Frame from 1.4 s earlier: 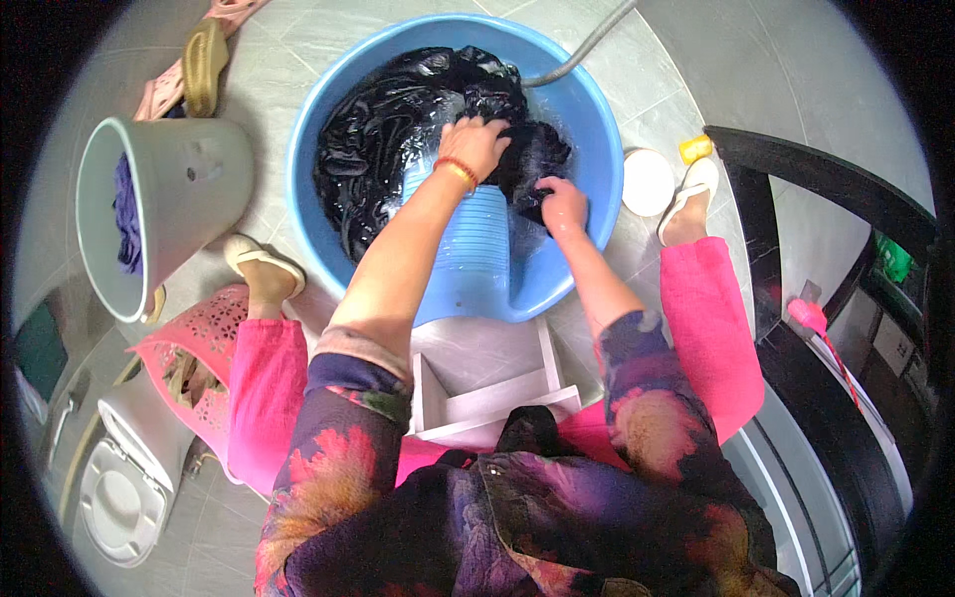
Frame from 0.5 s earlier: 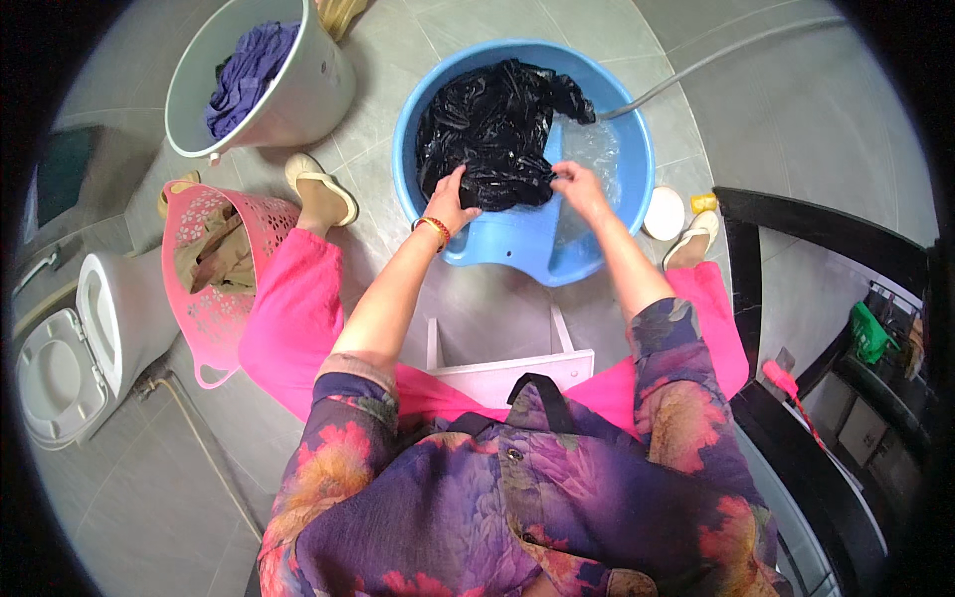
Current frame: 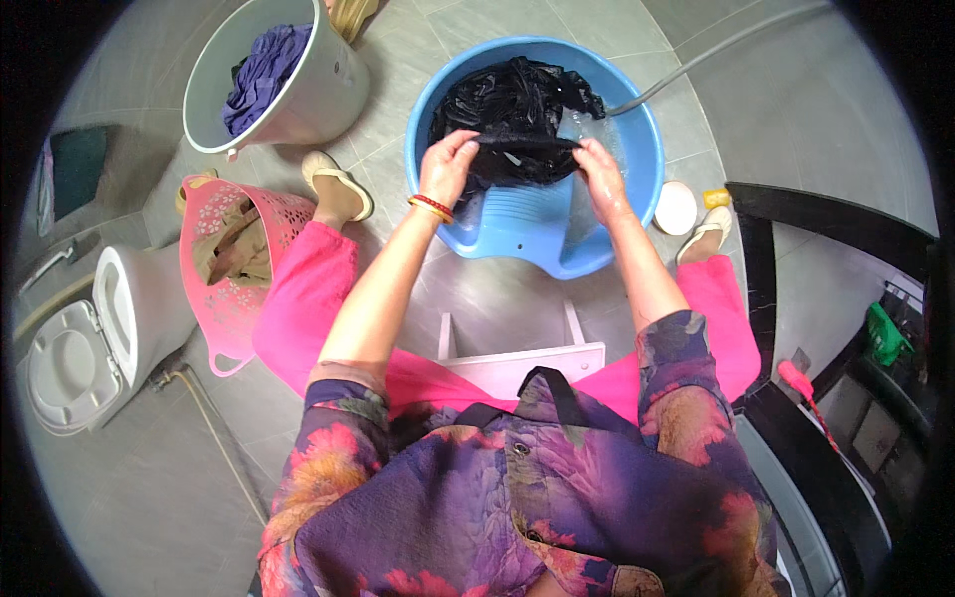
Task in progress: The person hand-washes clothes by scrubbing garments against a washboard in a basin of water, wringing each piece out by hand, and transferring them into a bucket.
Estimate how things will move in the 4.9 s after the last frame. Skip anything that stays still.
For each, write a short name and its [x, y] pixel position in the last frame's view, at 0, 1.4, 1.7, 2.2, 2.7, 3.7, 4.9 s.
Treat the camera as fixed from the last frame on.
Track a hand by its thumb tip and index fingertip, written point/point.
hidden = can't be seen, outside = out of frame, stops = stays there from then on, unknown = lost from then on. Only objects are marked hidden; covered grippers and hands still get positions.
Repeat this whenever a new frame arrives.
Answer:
wet black garment: [522, 155] [526, 133] [547, 131] [540, 106] [521, 148] [571, 87] [575, 111]
left hand: [484, 145]/[488, 139] [495, 166]/[487, 164] [515, 116]/[514, 118] [421, 33]/[416, 7] [494, 205]/[477, 181] [447, 0]/outside [438, 61]/[445, 65]
right hand: [580, 153]/[574, 149] [523, 181]/[539, 161] [575, 147]/[577, 139] [661, 63]/[658, 45] [531, 196]/[540, 180] [654, 56]/[650, 45] [726, 98]/[715, 82]

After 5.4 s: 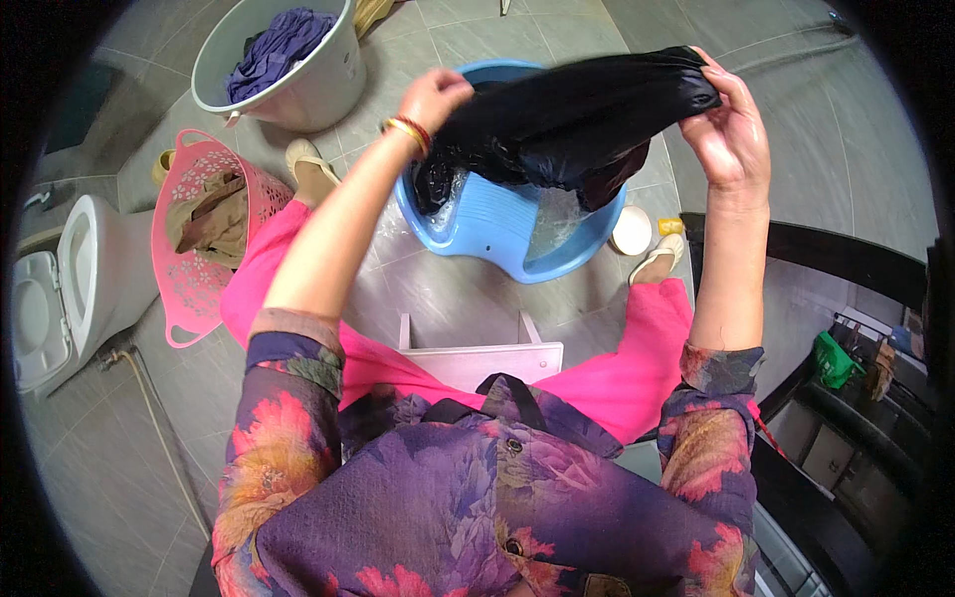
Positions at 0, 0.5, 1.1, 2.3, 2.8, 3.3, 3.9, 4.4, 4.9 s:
wet black garment: [582, 116] [535, 123] [518, 112] [583, 106] [534, 130] [551, 98] [573, 59] [515, 145] [589, 128]
left hand: [472, 93]/[465, 83] [491, 102]/[489, 104] [490, 37]/[492, 43] [522, 69]/[529, 66] [551, 70]/[555, 64] [494, 165]/[490, 158] [521, 103]/[522, 85] [521, 111]/[521, 96] [479, 109]/[484, 114]
right hand: [713, 74]/[690, 50] [653, 86]/[645, 77] [578, 134]/[568, 117] [667, 94]/[665, 84] [576, 113]/[590, 95] [650, 34]/[639, 33] outside [539, 114]/[542, 100] [667, 100]/[665, 94]

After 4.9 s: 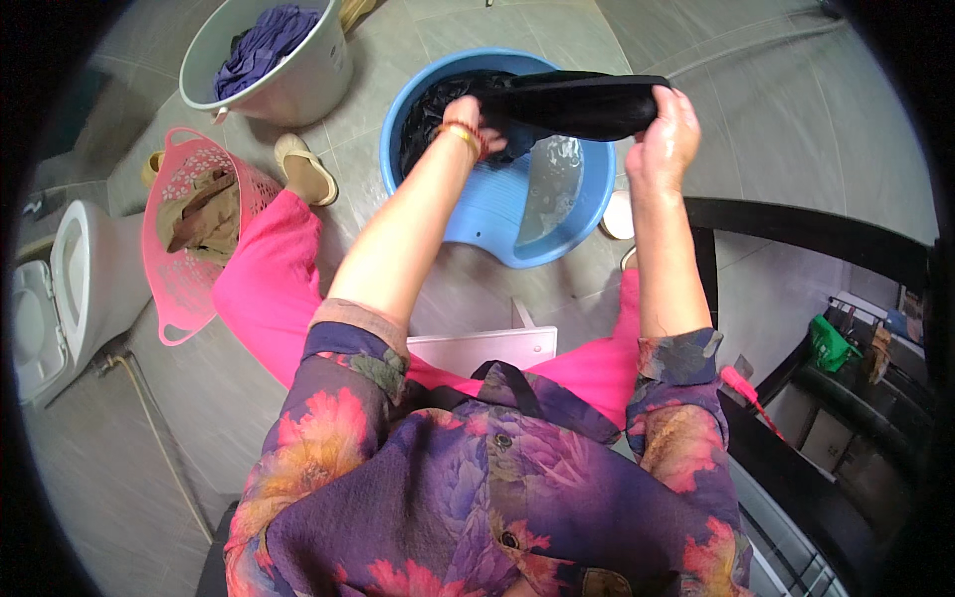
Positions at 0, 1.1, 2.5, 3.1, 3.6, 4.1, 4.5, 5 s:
wet black garment: [567, 107] [538, 170] [615, 47] [553, 49] [596, 61] [477, 205] [502, 170] [481, 177]
left hand: [456, 95]/[461, 100] [524, 170]/[542, 141] outside unknown
right hand: [643, 74]/[641, 68] [540, 200]/[551, 205] [771, 35]/[757, 21] unknown

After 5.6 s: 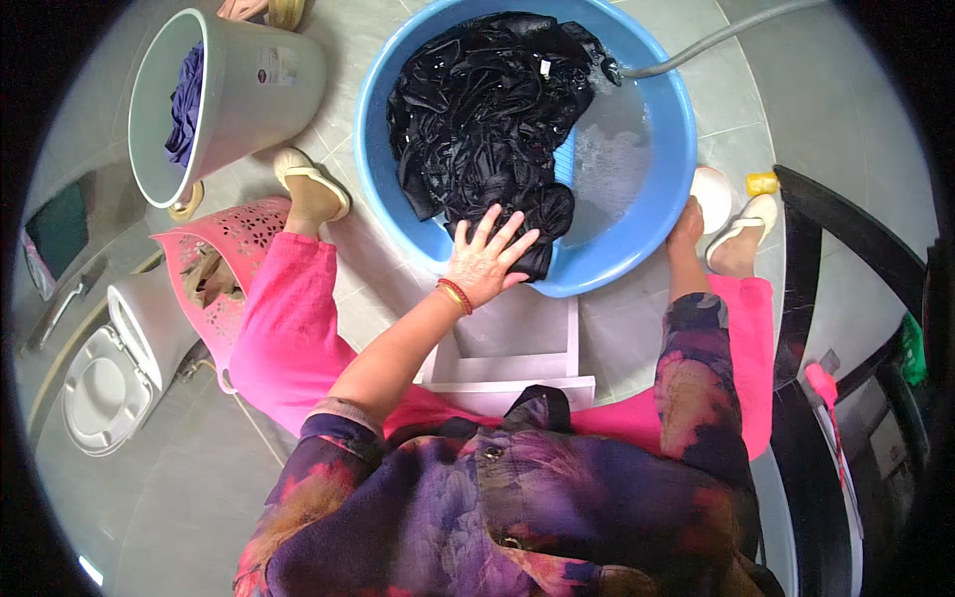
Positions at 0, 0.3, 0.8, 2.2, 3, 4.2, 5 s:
wet black garment: [504, 172] [504, 166] [523, 208] [514, 209] [520, 192] [525, 183] [528, 166]
left hand: [520, 278]/[533, 234] [519, 258]/[532, 227] [523, 299]/[531, 275] [509, 197]/[507, 165] [518, 188]/[514, 174] [526, 203]/[521, 167] [529, 132]/[519, 130]
right hand: [680, 196]/[676, 200] [707, 181]/[703, 200] [530, 156]/[538, 145] [529, 197]/[540, 177] [522, 192]/[533, 178] [537, 192]/[542, 184] [558, 160]/[561, 168]

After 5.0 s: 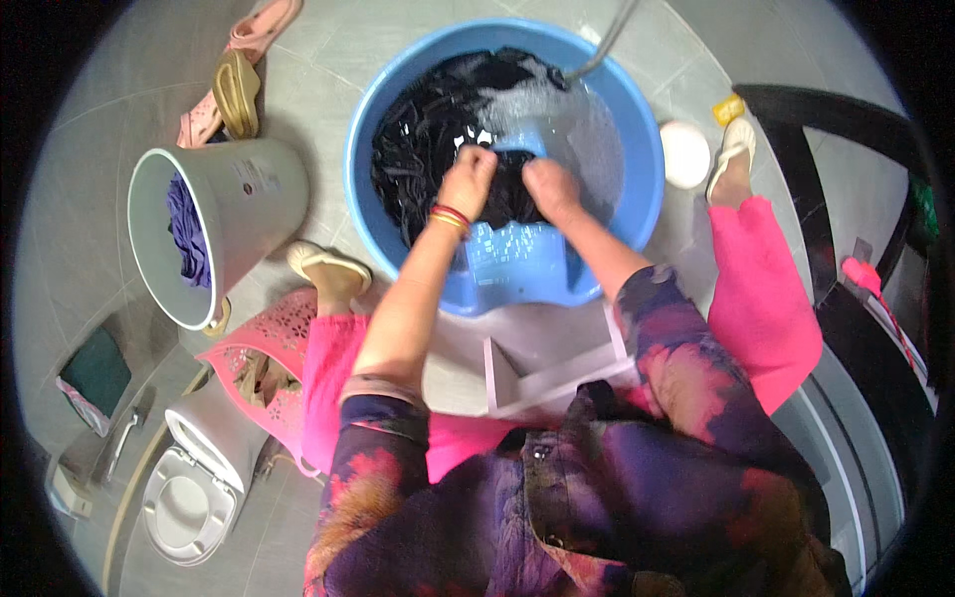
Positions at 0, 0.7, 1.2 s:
left hand: [495, 157]/[486, 158] [528, 303]/[543, 241] [527, 269]/[523, 236]
right hand: [532, 170]/[537, 175] [546, 250]/[534, 253] [653, 173]/[660, 151]

